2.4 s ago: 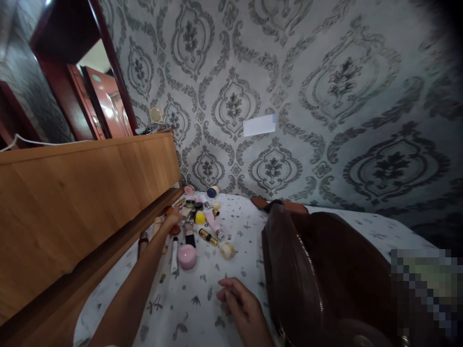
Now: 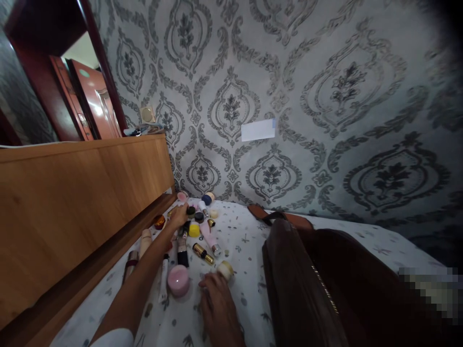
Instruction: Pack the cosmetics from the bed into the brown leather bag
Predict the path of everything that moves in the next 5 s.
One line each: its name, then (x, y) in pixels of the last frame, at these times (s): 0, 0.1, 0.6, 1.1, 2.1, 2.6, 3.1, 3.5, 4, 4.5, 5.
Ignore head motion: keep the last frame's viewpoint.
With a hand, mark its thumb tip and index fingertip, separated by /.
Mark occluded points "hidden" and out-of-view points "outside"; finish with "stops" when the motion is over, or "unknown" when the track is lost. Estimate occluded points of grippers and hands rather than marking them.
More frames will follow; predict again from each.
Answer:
flat round pink powder case: (182, 197) (182, 197) (182, 197) (182, 197) hidden hidden (184, 196) (188, 201) (194, 208) (207, 196) (213, 222)

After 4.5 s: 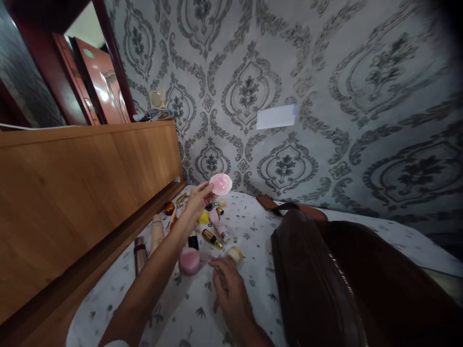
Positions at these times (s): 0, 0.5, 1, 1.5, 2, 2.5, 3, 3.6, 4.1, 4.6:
flat round pink powder case: (220, 184) (228, 211) (227, 243) (224, 249) (223, 251) (223, 251) (224, 259) (251, 293) (296, 342) hidden
beige cosmetic tube: (157, 233) (157, 233) (157, 233) (157, 233) (157, 233) (167, 230) stops
silver bottle with dark red band: (140, 257) (140, 257) (140, 257) (140, 257) (142, 262) (153, 252) stops
left hand: (212, 185)/(212, 186) (224, 215)/(221, 206) (215, 250)/(221, 241) (174, 245)/(173, 231) (150, 255)/(144, 245) (158, 246)/(158, 232) (215, 270)/(213, 232) (251, 314)/(236, 254) outside/(263, 272) outside/(380, 301)
right hand: (218, 272)/(207, 266) (229, 254)/(225, 248) (237, 252)/(225, 251) (229, 252)/(226, 253) (228, 253)/(225, 250) (228, 255)/(225, 250) (232, 266)/(227, 253) (268, 310)/(251, 283) outside/(292, 316) unknown

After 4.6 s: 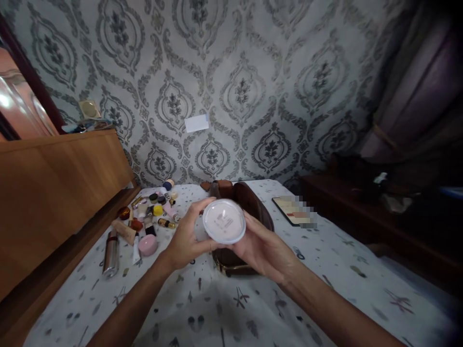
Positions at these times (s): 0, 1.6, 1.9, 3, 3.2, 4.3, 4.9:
flat round pink powder case: (224, 221) hidden hidden (236, 219) stops
left hand: (226, 244)/(211, 199) (223, 242)/(234, 232) (223, 242)/(235, 232) (222, 243)/(234, 232) (222, 243)/(234, 232) (188, 226)/(190, 218) (177, 227)/(176, 223)

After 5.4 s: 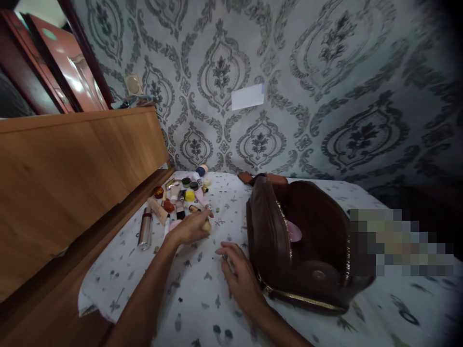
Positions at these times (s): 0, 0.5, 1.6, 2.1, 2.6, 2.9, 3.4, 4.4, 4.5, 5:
small jar with bright yellow lid: (190, 195) (190, 195) (190, 195) (190, 195) (191, 195) (192, 195) (192, 195) (203, 219) (208, 223) (207, 241)
left hand: (206, 233)/(213, 219) (187, 207)/(188, 205) (191, 198)/(192, 191) (191, 194)/(189, 196) (193, 200)/(191, 191) (193, 200)/(191, 192) (194, 199)/(191, 192) (200, 216)/(204, 215) (206, 224)/(208, 216) (210, 251)/(210, 239)

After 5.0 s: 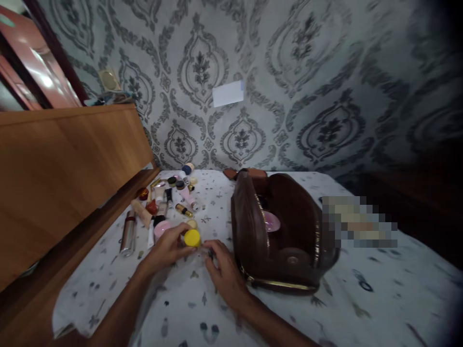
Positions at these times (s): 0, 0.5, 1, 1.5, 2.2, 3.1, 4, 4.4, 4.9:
pink cream jar: (162, 229) (162, 229) (166, 230) (168, 224) (175, 224) (199, 242) (204, 243) (204, 237) (250, 213)
left hand: (196, 248)/(196, 236) (194, 252)/(197, 234) (165, 221)/(164, 218) (172, 223)/(170, 213) (169, 220)/(175, 211) (191, 250)/(201, 225) (198, 257)/(200, 226) (196, 244)/(199, 220) (237, 221)/(231, 192)
right hand: (209, 256)/(202, 249) (211, 258)/(202, 249) (209, 255)/(202, 247) (209, 254)/(202, 247) (208, 254)/(202, 244) (204, 252)/(206, 232) (212, 243)/(204, 238) (215, 243)/(206, 239) (213, 247)/(207, 239)

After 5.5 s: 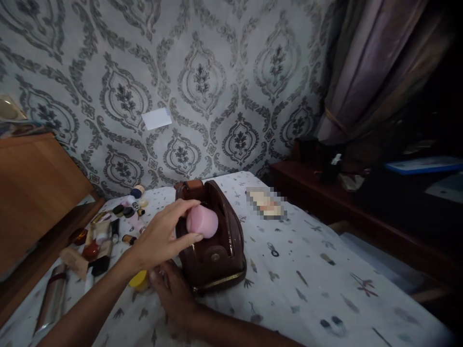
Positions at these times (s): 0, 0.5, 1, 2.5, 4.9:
pink cream jar: (203, 222) (195, 209) (199, 210) (210, 232) (203, 239)
left hand: (198, 233)/(200, 204) (191, 217)/(190, 195) (195, 217)/(195, 195) (201, 241)/(210, 227) (179, 233)/(186, 218)
right hand: (151, 273)/(146, 266) (151, 274)/(147, 268) (152, 273)/(147, 268) (153, 270)/(148, 269) (160, 336)/outside

